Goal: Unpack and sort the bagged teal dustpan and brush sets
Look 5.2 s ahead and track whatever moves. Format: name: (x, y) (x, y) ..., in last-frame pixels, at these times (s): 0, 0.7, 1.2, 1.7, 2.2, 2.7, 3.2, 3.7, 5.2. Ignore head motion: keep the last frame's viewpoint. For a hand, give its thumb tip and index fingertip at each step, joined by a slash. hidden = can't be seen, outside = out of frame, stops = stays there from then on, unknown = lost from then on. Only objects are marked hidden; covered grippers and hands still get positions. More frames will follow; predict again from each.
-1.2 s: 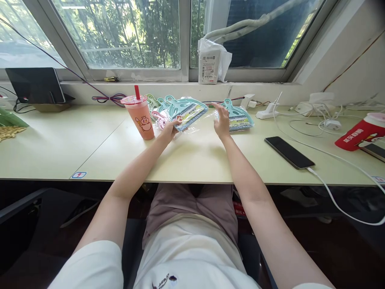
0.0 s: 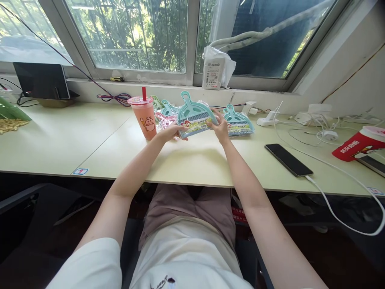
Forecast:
bagged teal dustpan and brush set: (196, 117) (200, 112) (197, 113) (197, 113) (198, 113) (195, 109) (216, 113) (243, 125) (240, 130)
left hand: (189, 129)/(187, 121) (196, 126)/(189, 117) (188, 118)/(186, 119) (187, 118)/(186, 119) (193, 121)/(187, 121) (189, 118)/(185, 117) (190, 124)/(191, 123) (173, 131)/(170, 119) (176, 123)/(174, 126)
right hand: (205, 120)/(207, 115) (210, 118)/(213, 117) (209, 116)/(208, 119) (202, 121)/(206, 120) (202, 120)/(207, 121) (204, 118)/(207, 119) (227, 120)/(232, 121) (251, 134)/(255, 134) (232, 128)/(231, 130)

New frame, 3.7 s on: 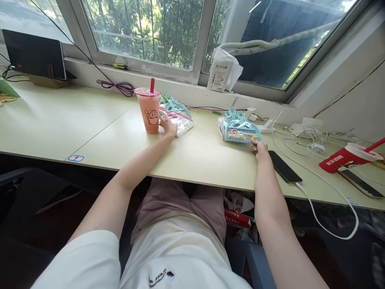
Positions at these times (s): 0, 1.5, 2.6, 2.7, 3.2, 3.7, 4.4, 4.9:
left hand: (175, 127)/(174, 116) (179, 120)/(176, 123) (181, 123)/(180, 125) (181, 125)/(181, 125) (182, 125)/(182, 124) (183, 124)/(175, 115) (228, 145)/(231, 143) (226, 144)/(231, 138)
right hand: (250, 139)/(254, 140) (234, 132)/(232, 133) (231, 145)/(234, 142) (234, 144)/(235, 143) (234, 140)/(233, 142) (231, 139)/(232, 141) stops

